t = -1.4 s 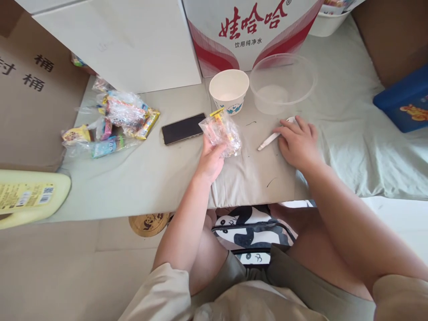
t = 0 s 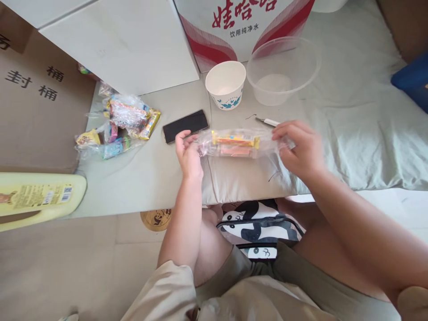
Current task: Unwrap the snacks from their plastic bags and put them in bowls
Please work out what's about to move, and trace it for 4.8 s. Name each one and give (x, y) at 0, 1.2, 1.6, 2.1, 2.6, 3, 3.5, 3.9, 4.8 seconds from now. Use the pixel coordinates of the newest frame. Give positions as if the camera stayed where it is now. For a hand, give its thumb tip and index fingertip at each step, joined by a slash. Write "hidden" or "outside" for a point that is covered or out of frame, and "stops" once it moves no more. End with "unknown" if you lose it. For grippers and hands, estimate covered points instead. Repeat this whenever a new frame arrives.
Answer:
clear plastic wrapper: (237, 144) (234, 166) (239, 159) (234, 159) (240, 162) (240, 167) (256, 199) (241, 166) (244, 160)
yellow and pink snack sticks: (235, 144) (255, 146) (296, 85) (281, 73) stops
left hand: (198, 138)/(192, 133) (211, 144)/(207, 148) (204, 142)/(202, 146) (205, 144)/(199, 138) (210, 158)/(211, 156) (197, 153)/(191, 158) (239, 165)/(231, 163) (202, 130)/(225, 131) (228, 145)/(213, 141)
right hand: (278, 142)/(269, 142) (249, 159)/(250, 148) (297, 82)/(279, 94) (256, 164)/(248, 145) (263, 162)/(263, 156) (276, 153)/(277, 152) (262, 185)/(244, 166) (242, 171)/(251, 168) (261, 138)/(270, 125)

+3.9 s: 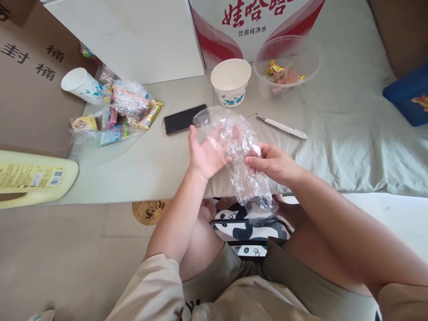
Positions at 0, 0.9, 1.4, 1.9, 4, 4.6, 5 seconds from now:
clear plastic wrapper: (239, 159) (243, 154) (244, 167) (244, 157) hidden hidden hidden
clear plastic wrapper: (130, 100) (130, 100) (130, 100) (130, 100) (101, 110) (237, 142) (233, 132)
brown and yellow snack packets: (130, 102) (130, 102) (130, 102) (130, 102) (97, 110) (237, 144) (233, 133)
left hand: (205, 120)/(227, 125) (229, 138)/(215, 133) (232, 160)/(232, 158) (240, 150)/(235, 145) (206, 151)/(204, 150) (228, 145)/(222, 141) (227, 130)/(215, 118)
right hand: (241, 163)/(249, 162) (261, 133)/(270, 123) (260, 148)/(260, 151) (256, 144)/(260, 131) (128, 122)/(114, 102) (241, 145)/(241, 131) (278, 131)/(279, 122)

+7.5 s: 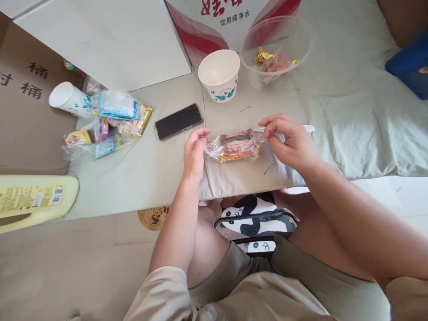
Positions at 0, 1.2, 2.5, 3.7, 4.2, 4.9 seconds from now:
clear plastic wrapper: (235, 145) (238, 171) (228, 159) (236, 151) (227, 160) (236, 156)
brown and yellow snack packets: (239, 147) (237, 155) (240, 162) (270, 50) stops
left hand: (210, 141)/(210, 136) (223, 163)/(221, 162) (221, 161)/(212, 160) (209, 143)/(207, 148) (206, 153)/(201, 155) (232, 200)/(244, 185)
right hand: (269, 138)/(265, 143) (251, 164)/(239, 152) (242, 165)/(239, 159) (272, 82)/(270, 52) (255, 186)/(242, 162) (258, 175)/(249, 158)

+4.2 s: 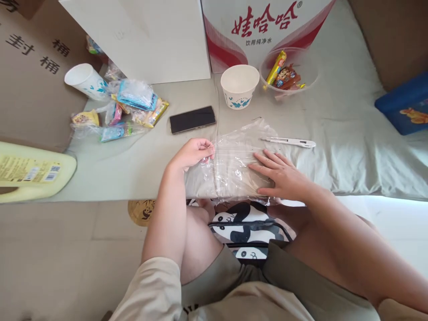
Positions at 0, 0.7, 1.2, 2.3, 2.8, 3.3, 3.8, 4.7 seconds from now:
clear plastic wrapper: (235, 160) (244, 158) (247, 163) (241, 158) (258, 192) (265, 168) (258, 152) (262, 154)
left hand: (218, 151)/(213, 153) (235, 199)/(249, 186) (212, 173)/(218, 172) (210, 149)/(208, 141) (251, 172)/(250, 158) (267, 160)/(261, 157) (254, 147)/(250, 147) (259, 157)/(255, 151)
right hand: (257, 189)/(247, 165) (263, 178)/(256, 162) (281, 172)/(276, 172) (274, 160)/(274, 136) (266, 186)/(260, 153) (271, 163)/(270, 150) (265, 159)/(265, 154) (269, 148)/(269, 149)

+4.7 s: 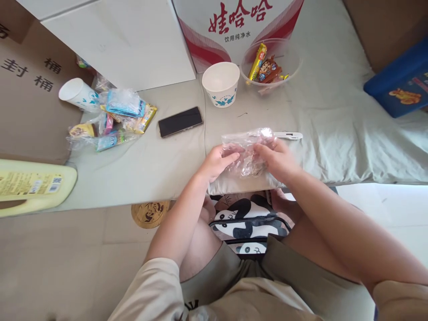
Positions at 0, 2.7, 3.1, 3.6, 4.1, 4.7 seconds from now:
white utility knife: (282, 136) (282, 136) (282, 136) (282, 136) (277, 132) (258, 136)
clear plastic wrapper: (124, 102) (123, 100) (224, 129) (222, 132) (216, 124) (205, 125)
blue snack packets: (124, 104) (123, 102) (222, 132) (220, 133) (213, 124) (203, 123)
left hand: (243, 155)/(240, 149) (201, 154)/(207, 155) (208, 144)/(217, 148) (219, 129)/(221, 125) (223, 134)/(213, 119) (212, 131)/(196, 119)
right hand: (251, 145)/(253, 146) (129, 115)/(122, 88) (212, 138)/(224, 113) (235, 164)/(228, 152) (276, 138)/(276, 134) (262, 145)/(257, 132)

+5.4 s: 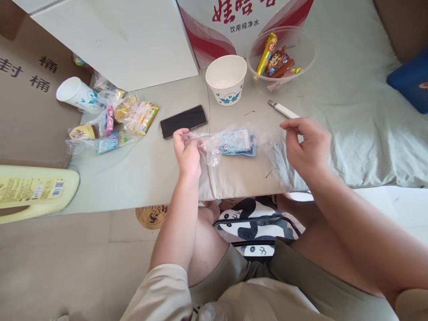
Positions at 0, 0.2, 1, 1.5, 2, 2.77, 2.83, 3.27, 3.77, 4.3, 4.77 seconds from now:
clear plastic wrapper: (233, 144) (232, 142) (230, 155) (222, 159) (215, 144) (206, 145) (208, 144) (212, 146) (225, 162) (240, 153) (236, 143)
blue snack packets: (237, 143) (237, 142) (236, 156) (231, 171) (243, 146) (261, 133) (265, 127) (275, 59) stops
left hand: (196, 140)/(191, 132) (210, 145)/(209, 138) (215, 135)/(212, 145) (216, 132)/(216, 139) (190, 127)/(190, 132) (168, 125)/(166, 132) (170, 125)/(167, 131) (180, 121)/(176, 129) (210, 141)/(210, 156) (197, 131)/(191, 120) (200, 139)/(188, 122)
right hand: (284, 133)/(272, 127) (261, 150)/(254, 138) (251, 167)/(237, 143) (238, 169)/(238, 159) (248, 143)/(251, 147) (269, 128)/(279, 127) (275, 123)/(285, 120) (312, 37)/(327, 25) unknown

